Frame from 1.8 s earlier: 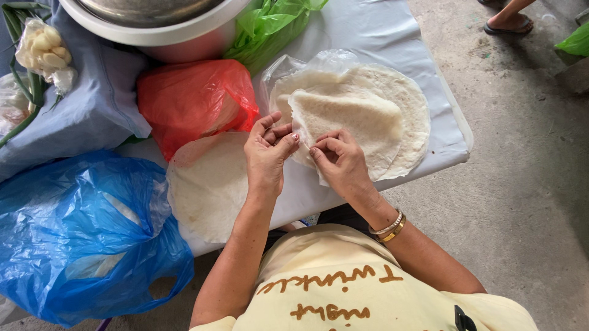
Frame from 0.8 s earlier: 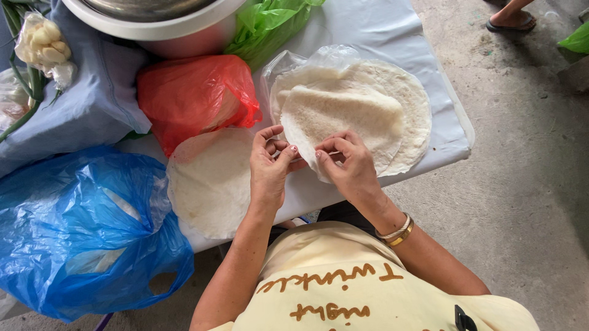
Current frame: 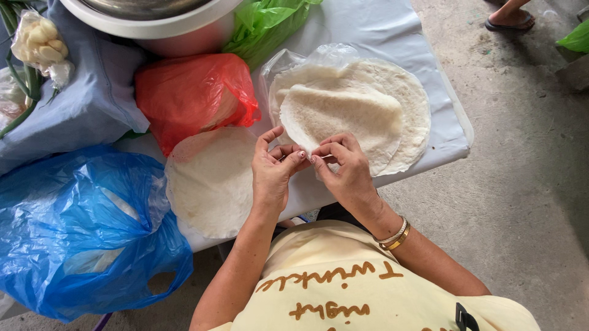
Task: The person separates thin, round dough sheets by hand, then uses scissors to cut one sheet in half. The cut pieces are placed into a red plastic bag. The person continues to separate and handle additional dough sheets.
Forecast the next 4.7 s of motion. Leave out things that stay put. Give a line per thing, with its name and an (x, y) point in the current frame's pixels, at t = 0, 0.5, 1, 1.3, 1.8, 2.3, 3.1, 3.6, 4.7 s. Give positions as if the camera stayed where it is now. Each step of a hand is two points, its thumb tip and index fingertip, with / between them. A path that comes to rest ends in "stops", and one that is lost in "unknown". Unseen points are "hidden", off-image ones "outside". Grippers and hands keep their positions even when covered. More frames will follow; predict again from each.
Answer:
left hand: (301, 153)/(283, 129) (304, 152)/(288, 130) (304, 155)/(288, 132) (305, 155)/(288, 132) (300, 152)/(286, 131) (309, 156)/(285, 129) (308, 155)/(308, 148) (315, 148)/(317, 139) (311, 154)/(308, 148)
right hand: (314, 158)/(316, 154) (314, 158)/(315, 154) (317, 157)/(316, 155) (316, 155)/(316, 154) (316, 152)/(320, 151) (317, 156)/(320, 153) (319, 151)/(322, 147) (322, 145)/(324, 139) (321, 150)/(327, 149)

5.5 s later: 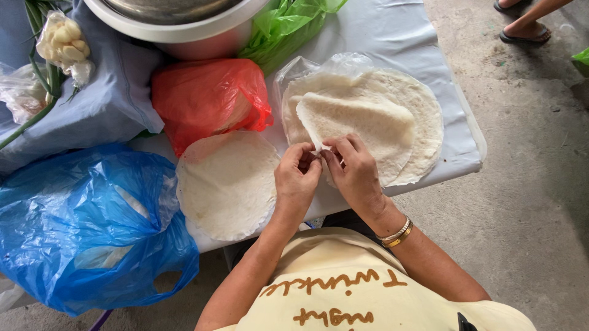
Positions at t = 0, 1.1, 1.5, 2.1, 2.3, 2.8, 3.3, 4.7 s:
thin round dough sheet: (353, 127) (349, 133) (349, 131) (352, 128) (349, 132) (340, 144) (339, 144) (333, 146)
left hand: (317, 161)/(315, 149) (323, 157)/(325, 137) (333, 161)/(337, 148) (336, 164)/(338, 151) (350, 176)/(357, 160) (324, 164)/(326, 153) (330, 164)/(325, 159) (312, 157)/(307, 161)
right hand: (324, 154)/(328, 145) (331, 180)/(327, 175) (342, 166)/(346, 165) (348, 158)/(354, 156) (363, 151)/(368, 147) (342, 160)/(341, 156) (336, 168)/(333, 153) (337, 170)/(332, 151)

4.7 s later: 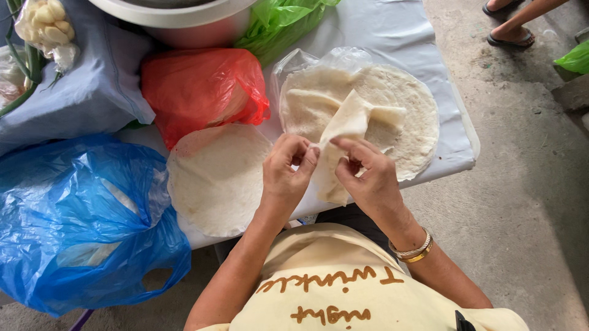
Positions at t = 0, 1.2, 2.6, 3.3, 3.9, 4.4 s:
thin round dough sheet: (339, 140) (336, 148) (336, 152) (336, 157) (336, 162) (332, 163)
left hand: (317, 149)/(311, 154) (301, 151)/(297, 159) (330, 154)/(319, 150) (326, 162)/(310, 152) (321, 161)/(318, 159) (320, 149)/(311, 153)
right hand: (341, 164)/(337, 145) (340, 148)/(337, 147) (334, 154)/(330, 145) (333, 149)/(335, 143) (337, 157)/(340, 145) (341, 154)/(342, 144)

